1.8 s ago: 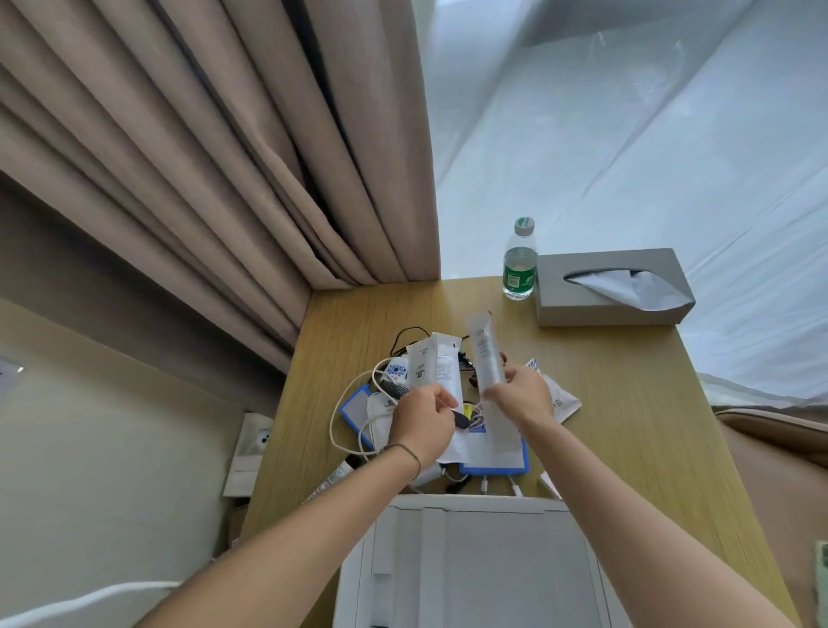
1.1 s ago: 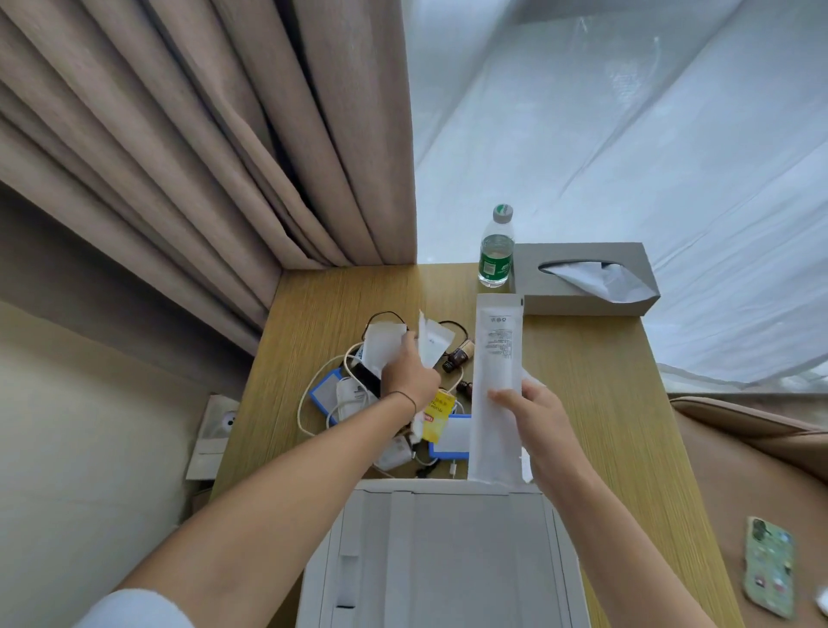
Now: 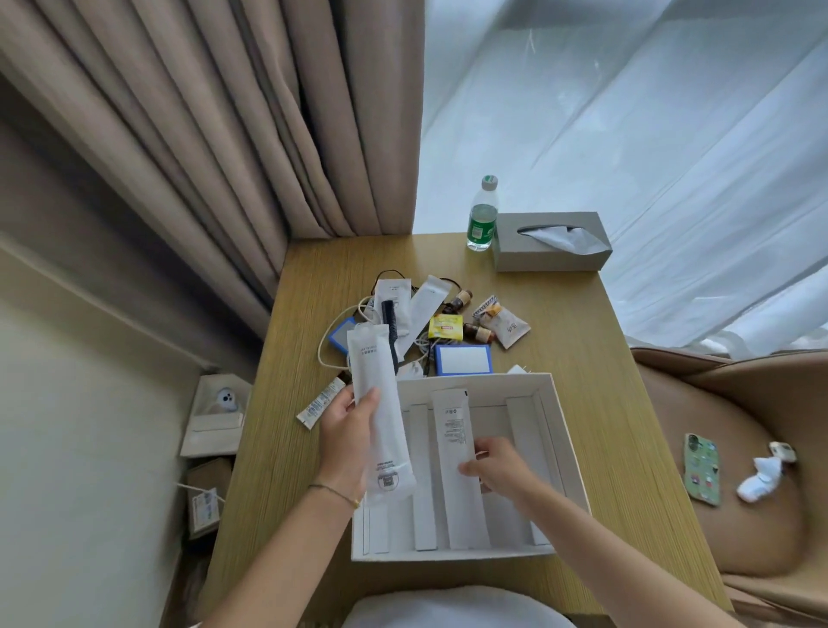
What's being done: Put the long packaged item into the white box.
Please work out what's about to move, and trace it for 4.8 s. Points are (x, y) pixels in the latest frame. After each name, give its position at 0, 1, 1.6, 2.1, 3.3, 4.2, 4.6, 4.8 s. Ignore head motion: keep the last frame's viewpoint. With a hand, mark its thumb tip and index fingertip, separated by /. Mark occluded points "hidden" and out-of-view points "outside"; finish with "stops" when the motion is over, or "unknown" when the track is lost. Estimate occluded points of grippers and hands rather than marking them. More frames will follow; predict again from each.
long white packet: (459, 466) hidden (451, 492) stops
long white packet: (380, 412) (464, 478) (482, 476) stops
long white packet: (420, 312) (420, 312) (420, 312) (420, 312) (427, 326) (478, 347) (496, 361) (505, 381)
small white sachet: (392, 299) (392, 299) (392, 299) (392, 299) (392, 299) (407, 299) (404, 287) (405, 284)
left hand: (376, 392)/(382, 383) (468, 453)/(466, 449) (486, 461)/(480, 445) (472, 432)/(465, 431) (379, 306)/(385, 303) (419, 310)/(394, 277) (398, 284)/(396, 292) (401, 280)/(399, 286)
right hand: (457, 466)/(455, 456) (500, 440)/(494, 436) (519, 458)/(504, 444) (499, 399)/(480, 396) (423, 312)/(445, 310) (466, 300)/(466, 289) (481, 323)/(480, 319) (501, 349)/(492, 350)

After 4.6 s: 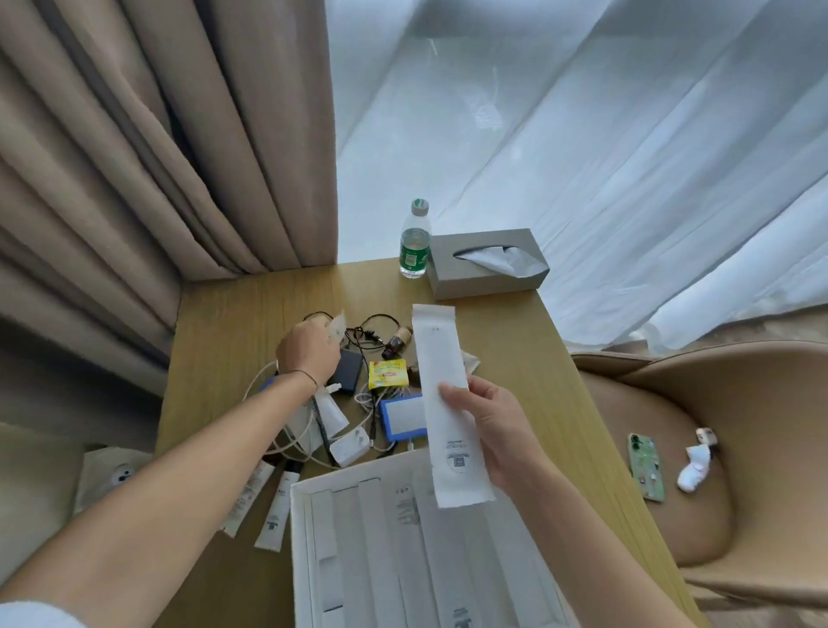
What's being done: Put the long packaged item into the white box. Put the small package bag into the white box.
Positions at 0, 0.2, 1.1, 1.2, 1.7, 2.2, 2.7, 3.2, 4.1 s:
long white packet: (449, 405) (463, 431) (493, 508) (488, 509) (459, 512) (460, 518) (463, 536) stops
small white sachet: (335, 333) (336, 334) (373, 498) (372, 507) (384, 533) (423, 562) (425, 570) (424, 586) (424, 586)
snack packet with orange picture: (467, 363) (467, 363) (467, 363) (467, 363) (467, 363) (467, 363) (467, 363) (467, 363) (440, 356)
left hand: (327, 335)/(326, 345) (331, 337)/(329, 345) (371, 518)/(370, 497) (373, 529)/(371, 512) (383, 549)/(379, 526) (428, 595)/(422, 543) (413, 582)/(414, 552) (415, 468)/(419, 450) (301, 408)/(312, 399)
right hand: (436, 392)/(433, 384) (463, 421)/(452, 422) (484, 524)/(495, 551) (486, 530)/(482, 547) (472, 537)/(466, 553) (466, 523)/(474, 536) (468, 518)/(464, 529) (448, 392)/(444, 403) (430, 360)/(451, 342)

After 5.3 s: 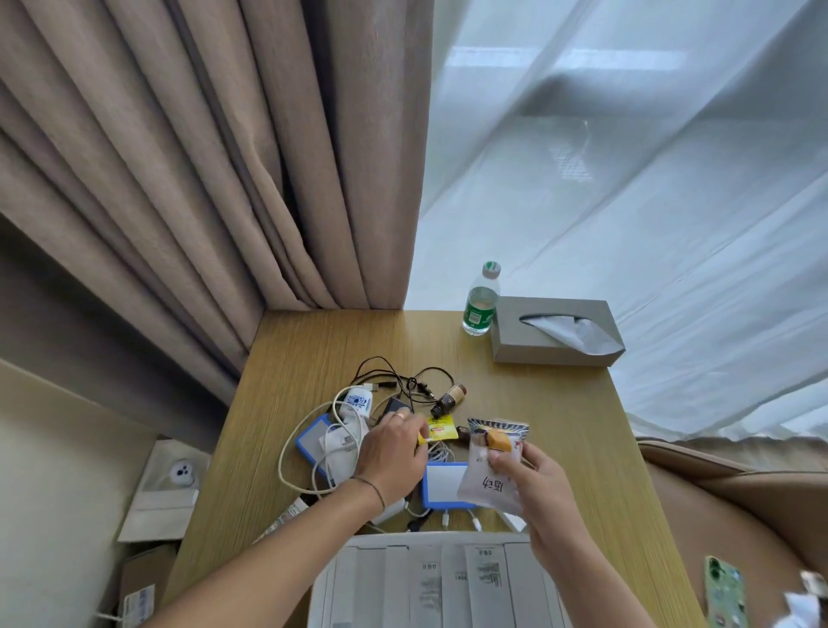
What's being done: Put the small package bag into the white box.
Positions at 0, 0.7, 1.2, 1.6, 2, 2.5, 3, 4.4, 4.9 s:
snack packet with orange picture: (493, 464) (512, 499) (461, 569) (440, 598) stops
yellow tea sachet: (440, 429) (445, 410) (383, 465) (361, 544) (370, 609) outside outside outside outside
left hand: (422, 438)/(426, 435) (440, 401)/(436, 408) (388, 481)/(387, 445) (368, 542)/(362, 542) (366, 619)/(370, 557) outside outside (354, 425)/(365, 423) (350, 434)/(348, 442)
right hand: (487, 462)/(485, 451) (512, 495)/(509, 477) (471, 611)/(471, 552) (442, 619)/(451, 595) (446, 593)/(452, 599) (468, 587)/(462, 569) (484, 594)/(470, 593) (455, 465)/(438, 461) (492, 466)/(471, 460)

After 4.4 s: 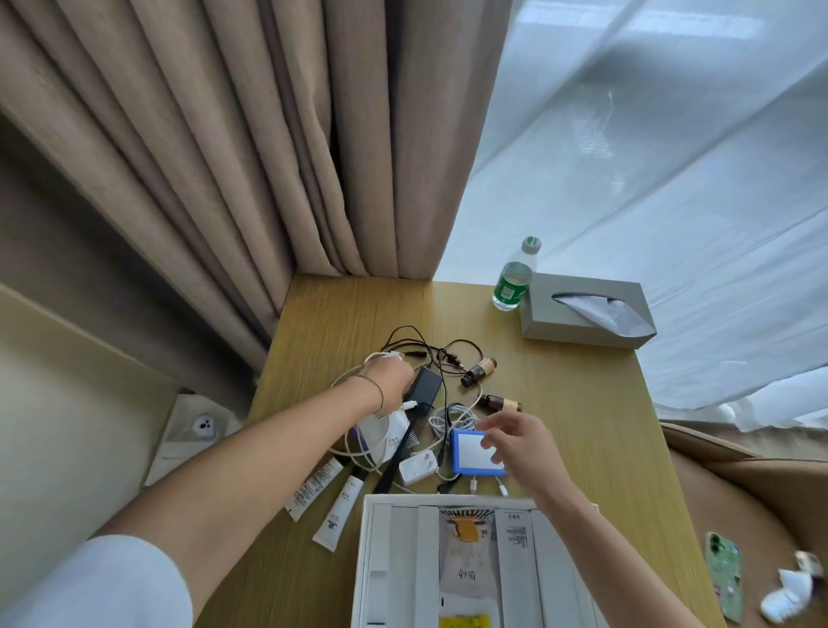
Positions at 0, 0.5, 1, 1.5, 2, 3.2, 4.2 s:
small white sachet: (387, 433) (383, 431) (440, 383) (453, 438) (477, 534) outside outside
white charger cube: (546, 478) (546, 478) (546, 478) (541, 476) (573, 456) outside outside
left hand: (389, 391)/(399, 389) (387, 399)/(386, 406) (414, 376)/(415, 381) (451, 466)/(438, 422) (484, 560)/(481, 508) outside/(466, 579) (372, 446)/(384, 441)
right hand: (493, 435)/(476, 430) (528, 438)/(508, 430) (544, 476)/(543, 449) (530, 483)/(543, 473) (568, 442)/(562, 454) outside/(525, 617) (455, 450)/(446, 450)

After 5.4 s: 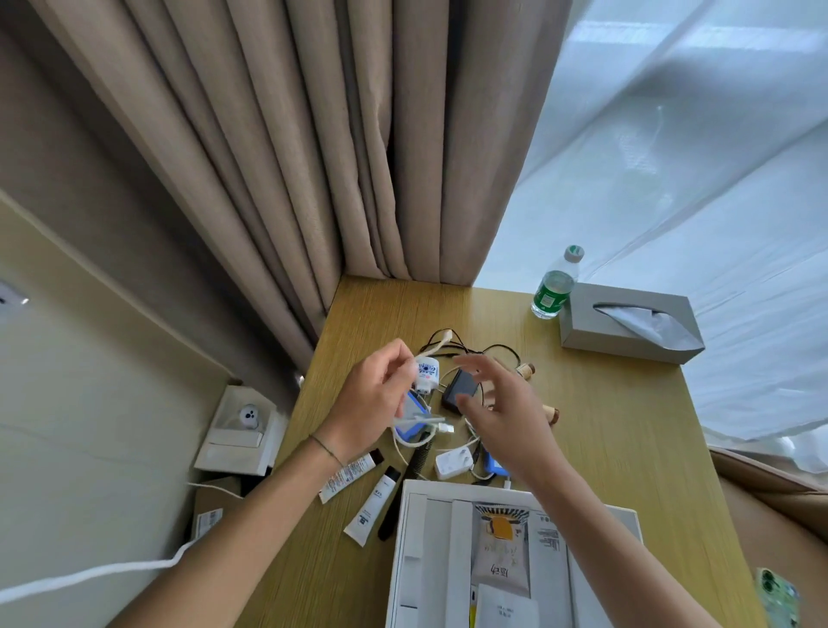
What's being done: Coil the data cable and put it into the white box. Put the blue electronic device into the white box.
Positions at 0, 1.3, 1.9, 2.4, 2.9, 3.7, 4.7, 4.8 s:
white data cable: (417, 385) (551, 505) (486, 498) (474, 549) (525, 558) (513, 559) stops
left hand: (414, 363)/(407, 384) (662, 556)/(622, 429) (533, 489)/(508, 557) (503, 530)/(512, 537) (478, 555)/(483, 532) (533, 623)/(537, 605) (417, 425)/(429, 430) (406, 414)/(420, 417)
right hand: (459, 394)/(452, 362) (617, 447)/(597, 486) (529, 606)/(509, 546) outside (529, 618)/outside (577, 538)/(558, 526) (530, 475)/(508, 424) (521, 476)/(508, 425)

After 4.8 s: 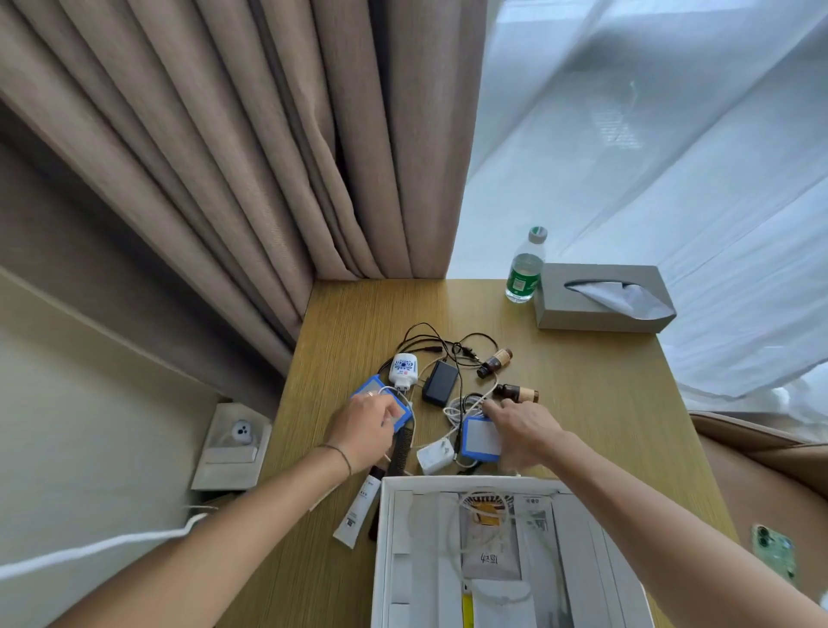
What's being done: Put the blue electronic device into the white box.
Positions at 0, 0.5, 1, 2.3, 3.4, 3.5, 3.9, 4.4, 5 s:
blue battery pack with black leads: (489, 439) (478, 416) (495, 434) outside outside stops
blue battery pack with black leads: (383, 401) (390, 410) (387, 413) (400, 475) (423, 587) (418, 588) outside (464, 591) (512, 555)
left hand: (381, 412)/(396, 414) (358, 413)/(382, 378) (372, 435)/(375, 386) (417, 553)/(378, 465) (432, 617)/(426, 550) (427, 610)/(422, 553) outside (497, 620)/(496, 573) (497, 566)/(477, 517)
right hand: (504, 462)/(488, 412) (482, 454)/(476, 395) (493, 481)/(496, 406) outside/(494, 613) (538, 526)/(533, 522) (518, 552)/(519, 548) (585, 552)/(572, 564) (571, 537)/(564, 547) (566, 525)/(543, 536)

